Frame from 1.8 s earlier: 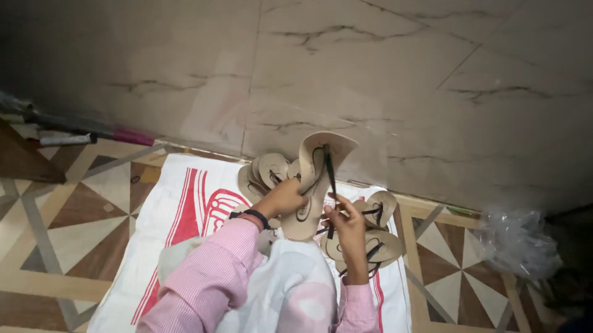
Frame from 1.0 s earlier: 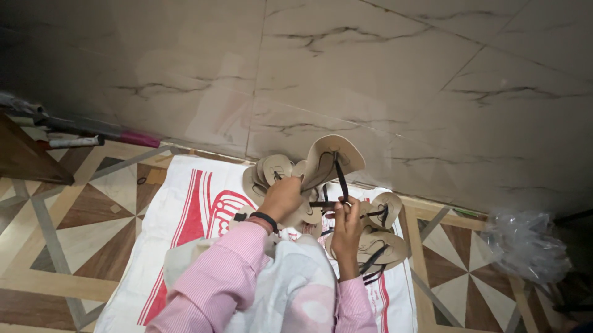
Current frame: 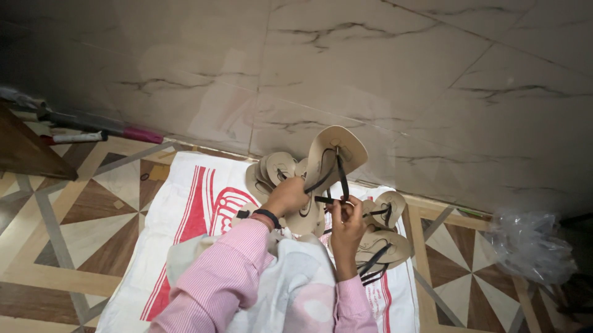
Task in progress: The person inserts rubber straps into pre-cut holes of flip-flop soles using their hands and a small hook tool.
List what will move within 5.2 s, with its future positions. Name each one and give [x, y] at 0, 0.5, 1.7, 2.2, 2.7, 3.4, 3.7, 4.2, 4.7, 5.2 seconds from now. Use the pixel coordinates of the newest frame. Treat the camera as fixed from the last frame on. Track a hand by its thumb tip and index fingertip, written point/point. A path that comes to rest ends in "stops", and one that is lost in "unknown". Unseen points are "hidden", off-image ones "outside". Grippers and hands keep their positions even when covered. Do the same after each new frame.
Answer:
beige flip-flop with black strap: [322, 177] [322, 177] [320, 177] [329, 185] [329, 187] [332, 187] [327, 181] [308, 164] [299, 178] [299, 181]
left hand: [305, 197]/[300, 193] [304, 195]/[302, 191] [309, 207]/[306, 200] [312, 207]/[317, 195] [306, 206]/[313, 200] [316, 208]/[316, 202] [309, 206]/[316, 193] [310, 191]/[294, 165] [310, 200]/[304, 181] [305, 202]/[301, 186]
right hand: [336, 203]/[341, 199] [333, 202]/[339, 199] [326, 197]/[325, 194] [336, 197]/[335, 193] [330, 196]/[330, 200] [321, 198]/[318, 202] [320, 197]/[315, 202] [325, 190]/[329, 186] [351, 265]/[349, 271] [368, 251]/[364, 252]

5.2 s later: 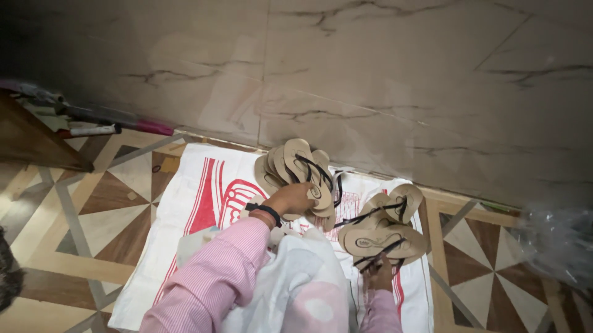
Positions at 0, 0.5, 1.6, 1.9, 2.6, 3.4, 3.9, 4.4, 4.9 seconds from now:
beige flip-flop with black strap: [384, 242] [384, 244] [243, 202] [238, 190] [248, 210] [276, 200] [281, 206] [284, 212] [262, 202]
left hand: [315, 203]/[313, 186] [317, 207]/[315, 193] [315, 206]/[315, 203] [297, 205]/[284, 189] [323, 181]/[326, 164] [309, 183]/[310, 168] [311, 201]/[311, 195] [317, 203]/[323, 192] [317, 205]/[325, 188]
right hand: [384, 252]/[379, 253] [379, 245]/[380, 241] [348, 217]/[339, 209] [329, 208]/[321, 194] [322, 195]/[331, 191] [328, 200]/[322, 193] [333, 197]/[337, 198] [325, 199]/[331, 200] [317, 201]/[310, 201]

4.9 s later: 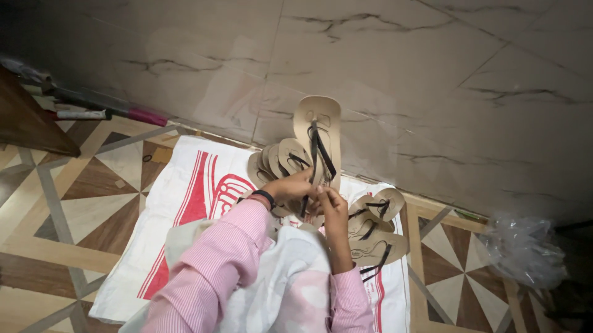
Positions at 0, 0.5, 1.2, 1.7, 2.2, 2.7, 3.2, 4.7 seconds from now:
beige flip-flop with black strap: [320, 155] [329, 165] [331, 177] [340, 178] [347, 177] [341, 176] [311, 176] hidden
beige flip-flop with black strap: [374, 250] [374, 250] [374, 250] [374, 250] [374, 250] [374, 250] [374, 250] [287, 130]
left hand: [318, 194]/[325, 179] [326, 186]/[335, 183] [314, 194]/[318, 191] [321, 200]/[327, 191] [325, 203]/[332, 193] [325, 194]/[333, 184] [312, 185]/[310, 170] [291, 143]/[285, 144]
right hand: [320, 189]/[313, 189] [339, 186]/[338, 185] [341, 191]/[347, 193] [349, 191]/[356, 199] [339, 192]/[345, 198] [335, 194]/[342, 197] [341, 199]/[341, 200] [314, 172]/[312, 167]

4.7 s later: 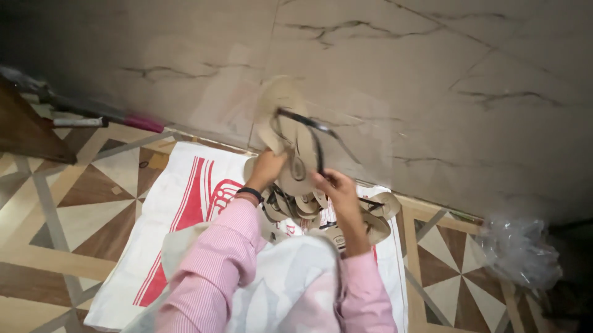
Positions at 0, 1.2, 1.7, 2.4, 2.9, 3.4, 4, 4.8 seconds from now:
beige flip-flop with black strap: [289, 137] [294, 160] [295, 158] [298, 159] [300, 159] [298, 162] [302, 160] [304, 163]
left hand: [291, 150]/[285, 152] [294, 182]/[291, 176] [293, 179]/[291, 173] [290, 179]/[286, 176] [291, 179]/[289, 174] [290, 181]/[290, 174] [300, 183]/[292, 175] [303, 186]/[300, 174]
right hand: [316, 177]/[313, 173] [318, 173]/[320, 173] [316, 174]/[321, 173] [311, 178]/[317, 175] [303, 182]/[311, 182] [309, 182]/[319, 184] stops

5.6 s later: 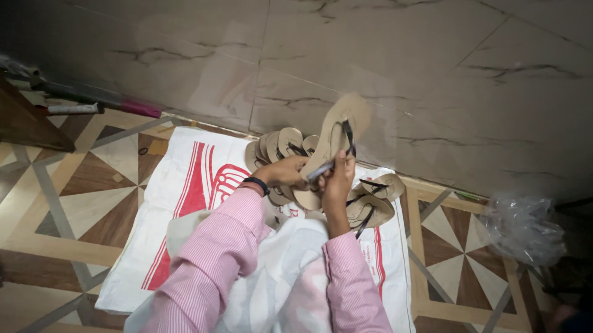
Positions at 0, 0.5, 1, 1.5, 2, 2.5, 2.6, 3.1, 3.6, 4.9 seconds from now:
beige flip-flop with black strap: [330, 152] [330, 153] [336, 150] [319, 143] [306, 157] [307, 156] [301, 156] stops
beige flip-flop with black strap: [365, 213] [365, 213] [365, 213] [365, 213] [365, 213] [365, 213] [365, 213] [365, 213] [362, 211] [357, 197]
left hand: [306, 189]/[323, 178] [302, 182]/[317, 164] [306, 176]/[316, 156] [300, 163]/[307, 146] [308, 173]/[310, 159] [307, 180]/[307, 175] [306, 181]/[306, 177] [310, 185]/[310, 181] [310, 187]/[310, 182] [346, 187]/[342, 194]
right hand: [338, 154]/[335, 159] [330, 160]/[343, 161] [332, 157]/[346, 161] [330, 159]/[327, 164] [345, 182]/[344, 183] [349, 231]/[346, 238] [346, 229]/[340, 237] [342, 225]/[346, 236] [353, 229]/[349, 232] [356, 223]/[369, 202]

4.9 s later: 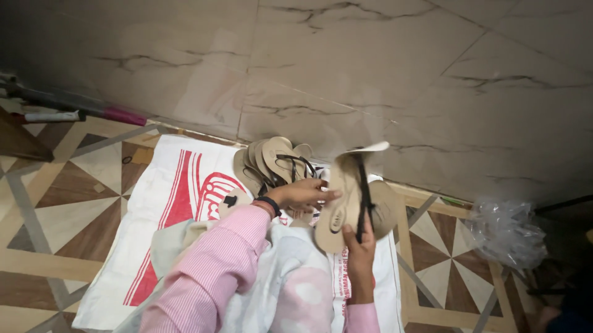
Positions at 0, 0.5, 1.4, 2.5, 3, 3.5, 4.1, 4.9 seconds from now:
beige flip-flop with black strap: [346, 199] [315, 168] [273, 146] [272, 151] [272, 150] [278, 147] [302, 154] [305, 154]
left hand: [336, 191]/[331, 197] [311, 164]/[315, 164] [289, 145]/[287, 141] [280, 169]/[279, 168] [278, 168]/[277, 170] [284, 176]/[285, 165] [296, 179]/[306, 169] [286, 174]/[293, 148]
right hand: [346, 226]/[357, 205] [361, 230]/[356, 232] [284, 158]/[290, 155] [296, 155]/[298, 149] [289, 167]/[291, 158] [280, 170]/[286, 168] [313, 159]/[317, 162] [298, 158]/[306, 162]

